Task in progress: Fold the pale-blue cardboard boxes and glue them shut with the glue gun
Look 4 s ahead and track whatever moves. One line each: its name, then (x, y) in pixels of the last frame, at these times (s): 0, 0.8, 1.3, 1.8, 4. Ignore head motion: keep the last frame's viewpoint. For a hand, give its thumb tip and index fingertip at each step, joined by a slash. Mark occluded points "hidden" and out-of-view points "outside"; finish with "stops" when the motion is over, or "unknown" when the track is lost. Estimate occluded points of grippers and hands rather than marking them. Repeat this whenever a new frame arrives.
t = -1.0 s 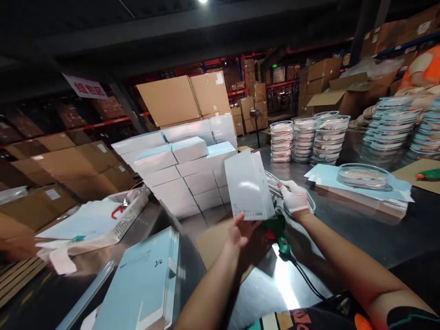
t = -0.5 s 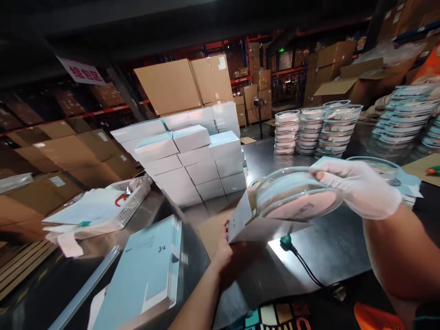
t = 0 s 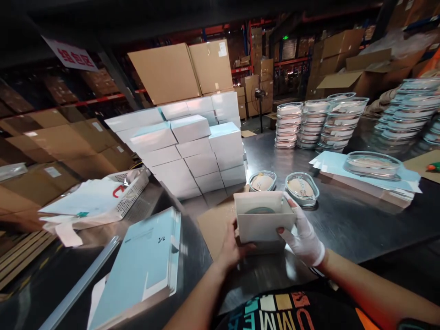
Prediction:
green glue gun: (278, 212) (275, 209) (274, 206) (283, 223) (269, 229)
pale-blue cardboard box: (265, 223) (241, 224) (238, 226) (236, 228) (240, 230)
left hand: (254, 245)/(242, 220) (227, 228)/(222, 217) (226, 226)/(223, 214) (230, 227)/(225, 217) (233, 238)/(222, 222)
right hand: (279, 228)/(284, 199) (275, 225)/(274, 212) (274, 221)/(276, 211) (272, 228)/(272, 228) (258, 228)/(251, 218)

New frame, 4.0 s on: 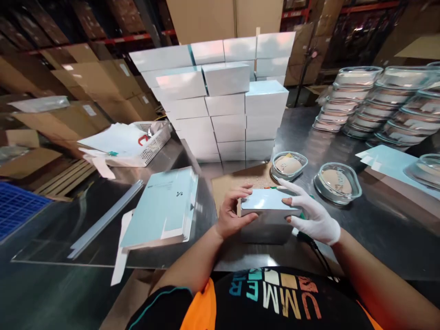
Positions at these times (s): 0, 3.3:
pale-blue cardboard box: (268, 213) (277, 68)
left hand: (257, 217)/(248, 198) (304, 210)/(261, 156)

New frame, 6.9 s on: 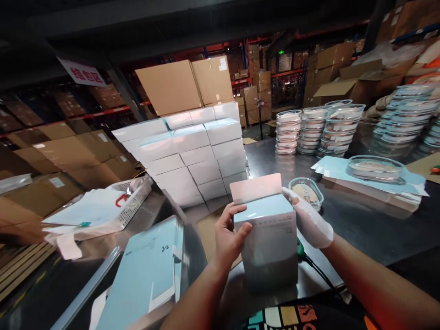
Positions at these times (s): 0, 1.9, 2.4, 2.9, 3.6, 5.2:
green glue gun: (300, 249) (300, 249) (300, 249) (300, 249) (284, 209) hidden
pale-blue cardboard box: (268, 238) (255, 206) (271, 216) (260, 247) (242, 233) (260, 222)
left hand: (250, 222)/(245, 210) (239, 229)/(228, 212) (256, 251)/(244, 225) (249, 267)/(241, 239) (221, 227)/(220, 218) (250, 217)/(242, 206)
right hand: (285, 197)/(275, 196) (336, 155)/(328, 156) (321, 229)/(316, 185) (274, 232)/(268, 216) (291, 227)/(288, 216) unknown

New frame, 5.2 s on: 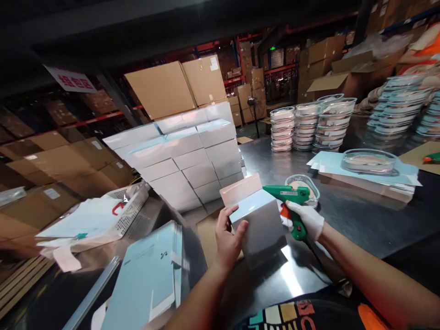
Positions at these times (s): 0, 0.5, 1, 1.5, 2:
pale-blue cardboard box: (256, 223) (266, 232) (267, 236) (267, 240) (275, 236)
left hand: (245, 219)/(238, 208) (254, 226)/(249, 214) (256, 233)/(246, 219) (257, 242)/(265, 226) (265, 261)/(275, 243)

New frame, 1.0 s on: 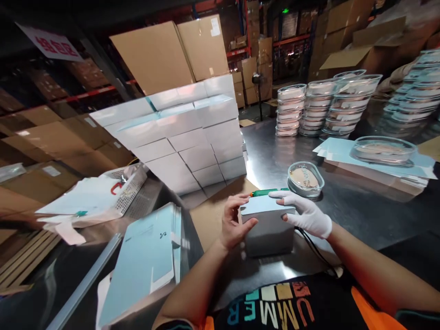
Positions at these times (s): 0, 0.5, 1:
left hand: (257, 220)/(247, 206) (257, 230)/(267, 214) (264, 248)/(276, 231)
right hand: (281, 216)/(277, 206) (280, 221)/(268, 208) (277, 242)/(276, 193)

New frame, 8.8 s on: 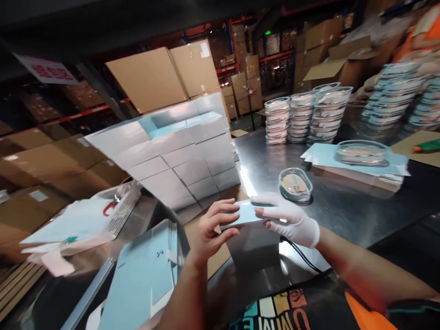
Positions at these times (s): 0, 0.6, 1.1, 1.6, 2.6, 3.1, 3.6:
green glue gun: (280, 231) (280, 231) (280, 231) (269, 219) (262, 211) (296, 208) (333, 198)
pale-blue cardboard box: (251, 231) (207, 188) (236, 206) (262, 222) (218, 229) (232, 225) (255, 220)
clear oval plastic case: (296, 184) (297, 185) (305, 192) hidden hidden hidden hidden
left hand: (241, 230)/(241, 221) (211, 215)/(187, 206) unknown
right hand: (265, 227)/(250, 214) (298, 190)/(293, 189) (319, 180)/(310, 178) (294, 237)/(293, 195) (266, 221)/(270, 218) (303, 220)/(304, 216) (314, 210)/(308, 204)

